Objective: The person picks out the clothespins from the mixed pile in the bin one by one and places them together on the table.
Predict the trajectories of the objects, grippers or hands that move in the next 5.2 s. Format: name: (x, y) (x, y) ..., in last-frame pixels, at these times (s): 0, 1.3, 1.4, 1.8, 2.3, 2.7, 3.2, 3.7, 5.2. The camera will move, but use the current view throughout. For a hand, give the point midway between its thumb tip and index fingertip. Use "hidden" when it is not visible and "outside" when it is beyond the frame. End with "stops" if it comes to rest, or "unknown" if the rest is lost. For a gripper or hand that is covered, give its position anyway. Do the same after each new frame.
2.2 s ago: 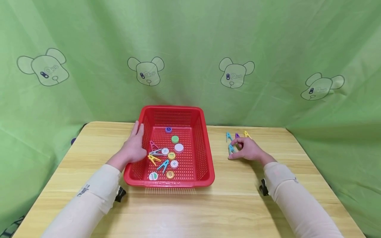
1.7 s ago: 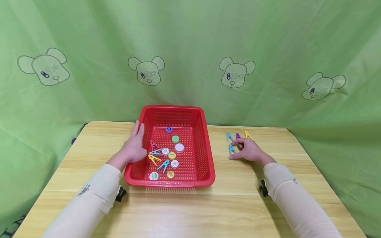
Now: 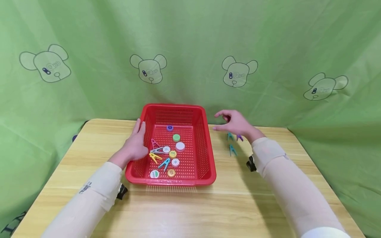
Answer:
right hand: (223, 123) (182, 116) (180, 116) (172, 119) (169, 125) (165, 129) (163, 131) (164, 134) (163, 141)

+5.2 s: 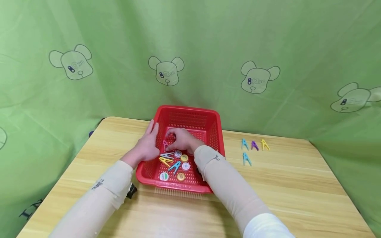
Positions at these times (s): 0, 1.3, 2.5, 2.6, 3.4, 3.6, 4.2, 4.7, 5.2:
pink clothespin: (166, 145) (167, 144) (168, 141) (168, 141) (172, 136) (176, 134) (180, 131) (181, 126) (191, 122)
right hand: (175, 144) (174, 147) (175, 145) (175, 144) (179, 137) (182, 136) (187, 132) (188, 129) (197, 125)

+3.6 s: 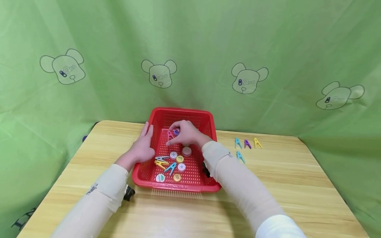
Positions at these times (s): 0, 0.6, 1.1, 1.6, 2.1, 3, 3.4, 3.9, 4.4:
pink clothespin: (170, 135) (175, 132) (176, 128) (185, 123) (197, 125) (220, 130) (229, 132) (237, 138) (246, 143)
right hand: (177, 137) (182, 133) (183, 130) (191, 126) (204, 128) (227, 133) (236, 135) (245, 141) (252, 146)

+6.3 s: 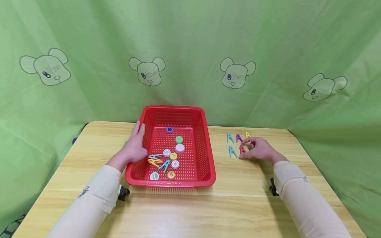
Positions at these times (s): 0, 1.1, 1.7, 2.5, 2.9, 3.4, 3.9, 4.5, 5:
right hand: (249, 149) (225, 133) (210, 128) (184, 123) (175, 126) (169, 127) (166, 133) (162, 144) (162, 149)

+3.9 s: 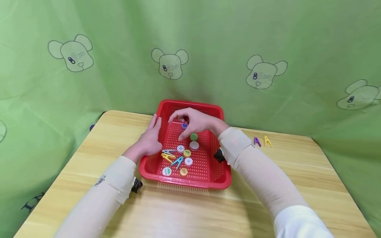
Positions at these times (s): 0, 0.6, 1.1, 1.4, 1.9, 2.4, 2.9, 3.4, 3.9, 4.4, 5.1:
grayish white clothespin: (169, 152) (169, 152) (169, 152) (169, 152) (169, 152) (169, 152) (169, 153) (169, 152) (169, 150) (170, 144) (176, 137)
right hand: (183, 130) (178, 140) (177, 146) (176, 149) (178, 152) (178, 153) (178, 154) (179, 154) (178, 152) (179, 147) (184, 140)

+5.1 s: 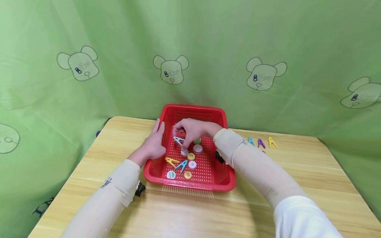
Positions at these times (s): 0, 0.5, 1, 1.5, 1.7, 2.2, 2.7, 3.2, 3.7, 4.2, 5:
grayish white clothespin: (179, 140) (187, 134) (204, 132) (218, 132) (225, 133) (238, 135) (251, 140) (263, 145) (274, 151) (281, 155) (278, 156)
right hand: (187, 143) (196, 137) (213, 135) (227, 135) (234, 137) (246, 139) (259, 143) (271, 149) (280, 154) (288, 158) (284, 158)

